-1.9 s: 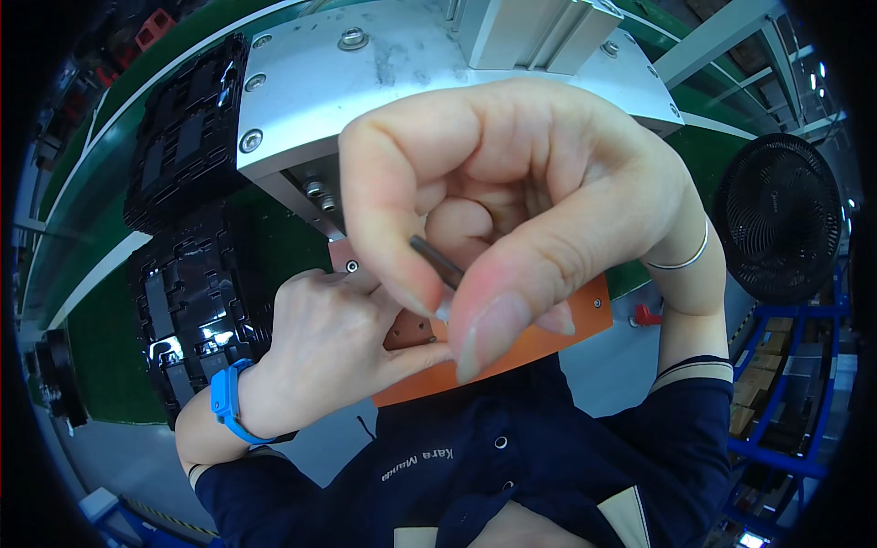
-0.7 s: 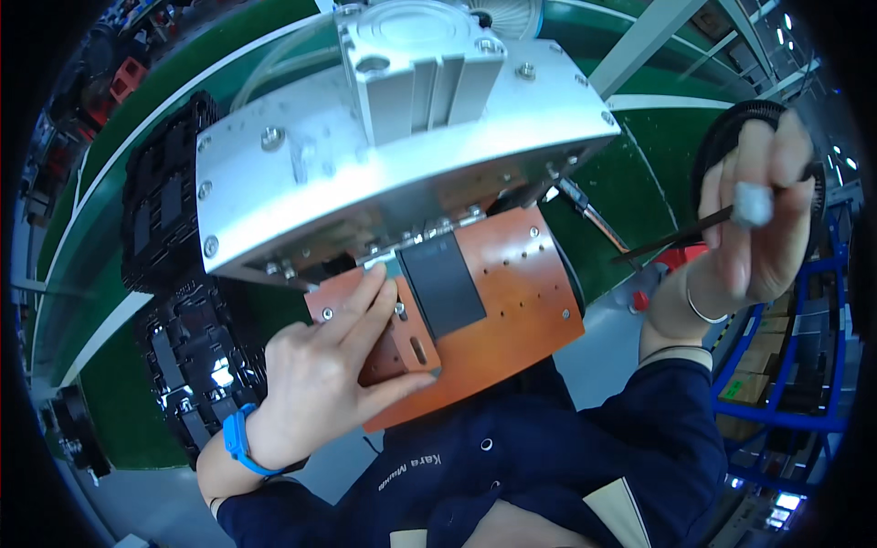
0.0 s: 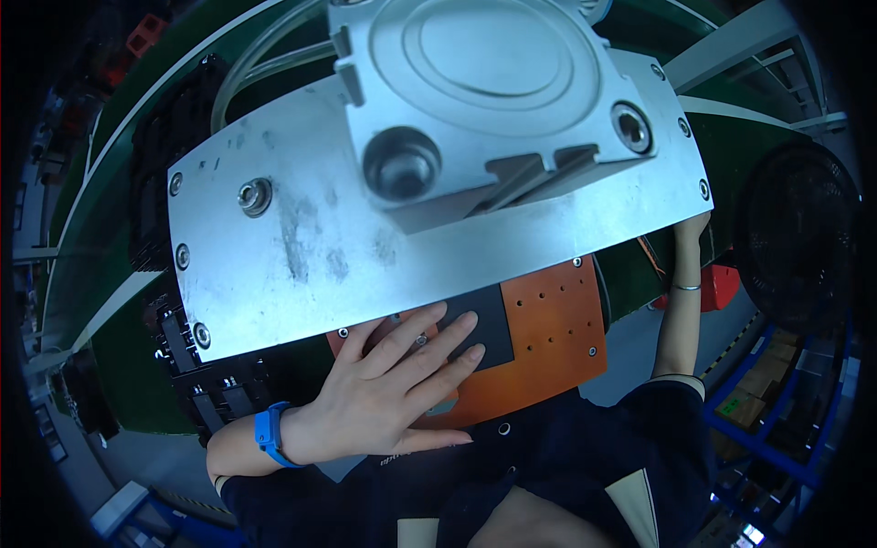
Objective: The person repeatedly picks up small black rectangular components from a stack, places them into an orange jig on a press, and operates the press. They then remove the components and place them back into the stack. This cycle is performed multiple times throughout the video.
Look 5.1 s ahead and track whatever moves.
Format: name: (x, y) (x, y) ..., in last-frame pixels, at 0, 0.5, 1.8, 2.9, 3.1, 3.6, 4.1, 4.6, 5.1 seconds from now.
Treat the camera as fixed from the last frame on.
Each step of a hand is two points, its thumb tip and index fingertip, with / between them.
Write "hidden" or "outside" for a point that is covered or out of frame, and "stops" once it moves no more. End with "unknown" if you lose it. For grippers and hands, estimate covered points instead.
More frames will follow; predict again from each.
black rectangular battery cell: (482, 326) (480, 316) (486, 327) (477, 316) (480, 316) (475, 314) (473, 342) (470, 348) (467, 319)
left hand: (465, 444)/(468, 356) (468, 440)/(475, 344) (470, 432)/(478, 358) (468, 429)/(484, 366) (469, 429)/(484, 367) (469, 434)/(482, 354) (468, 438)/(480, 363) stops
right hand: (677, 174)/(682, 167) (521, 360)/(513, 314) (500, 359)/(501, 320) (510, 306)/(497, 285) (511, 313)/(500, 294) (504, 366)/(497, 321) (499, 365)/(496, 327) stops

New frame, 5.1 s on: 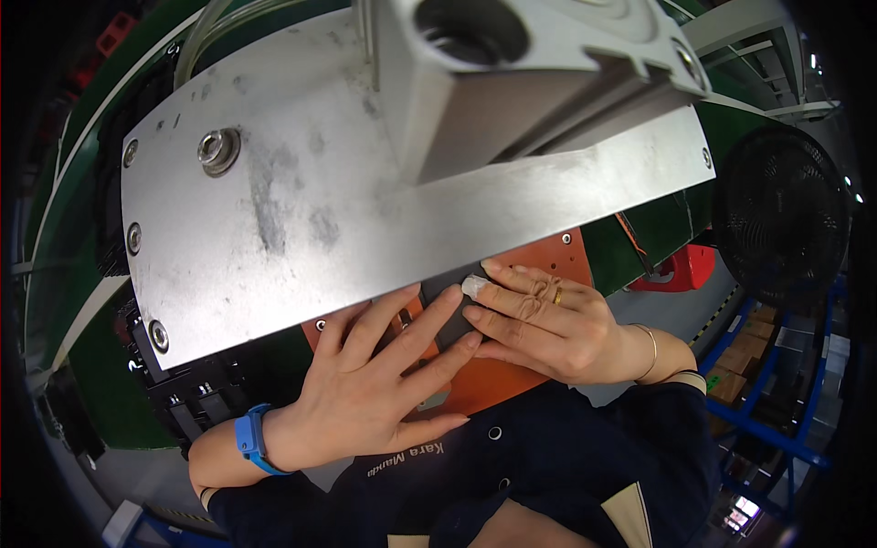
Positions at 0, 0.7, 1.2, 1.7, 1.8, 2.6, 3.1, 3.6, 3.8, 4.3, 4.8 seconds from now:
black rectangular battery cell: (452, 304) (476, 313) (437, 393) (439, 382) (442, 382) (391, 349) (369, 333) stops
digital caliper: (628, 229) (628, 229) (628, 229) (628, 229) (628, 229) (605, 186) (641, 186) (550, 292) (539, 292) (535, 288) (534, 311)
left hand: (455, 420)/(464, 348) (433, 380)/(428, 346) (423, 374)/(393, 401) (424, 380)/(385, 405) (426, 382)/(386, 404) (392, 341)/(398, 315) (367, 315)/(375, 291) (373, 320)/(370, 296) (372, 324)/(374, 296) (374, 320)/(371, 298) (368, 318)/(368, 296)
right hand: (486, 345)/(480, 310) (506, 326)/(512, 257) (431, 339)/(416, 326) (479, 307)/(462, 304) (473, 353)/(453, 328) (621, 216)/(633, 184) (651, 229)/(667, 200) (562, 309)/(596, 267) (553, 308)/(580, 266) (548, 303)/(577, 264) (547, 320)/(577, 282)

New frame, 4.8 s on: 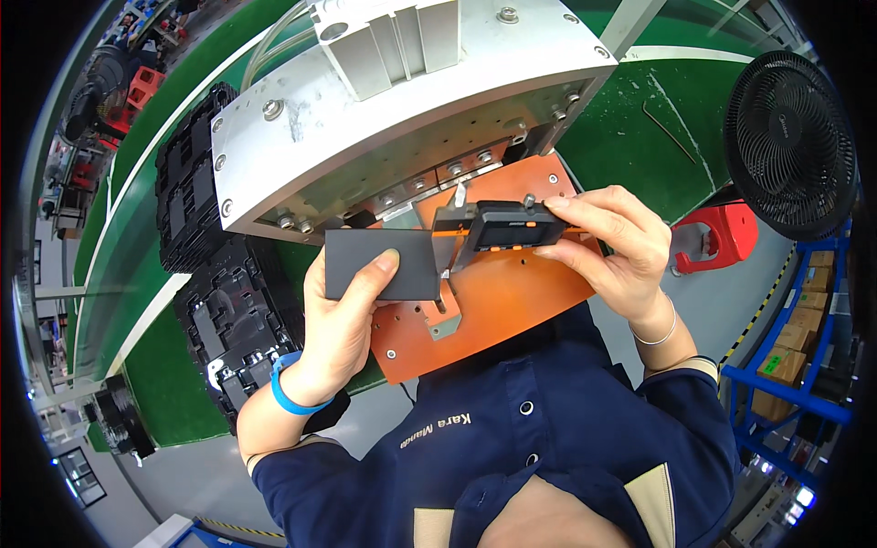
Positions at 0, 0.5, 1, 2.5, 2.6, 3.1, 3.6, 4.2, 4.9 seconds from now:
black rectangular battery cell: (381, 264) (382, 260) (332, 320) (211, 351) (211, 351) (211, 351) (211, 351) hidden hidden
digital caliper: (513, 226) (507, 225) (663, 153) hidden hidden hidden hidden (602, 152) (602, 152)
black rectangular battery cell: (260, 374) (260, 374) (260, 374) (260, 374) (260, 374) (260, 374) (287, 395) (379, 369) (471, 268)
black rectangular battery cell: (233, 393) (233, 393) (233, 393) hidden hidden hidden (239, 392) (233, 312) (239, 292)
left hand: (384, 255)/(386, 241) (385, 252)/(385, 239) (348, 326)/(342, 303) (235, 302)/(216, 307) (242, 271)/(218, 288) (219, 292)/(205, 324) (256, 391)/(238, 408) (231, 302)/(234, 324) (470, 384)/(477, 302)
right hand: (541, 248)/(548, 197) (539, 249)/(546, 198) (666, 188)/(677, 149) (390, 347)/(365, 344) (360, 375)/(339, 377) (306, 362)/(306, 356) (280, 376)/(274, 370) (437, 329)/(373, 329) (486, 239)/(468, 223)

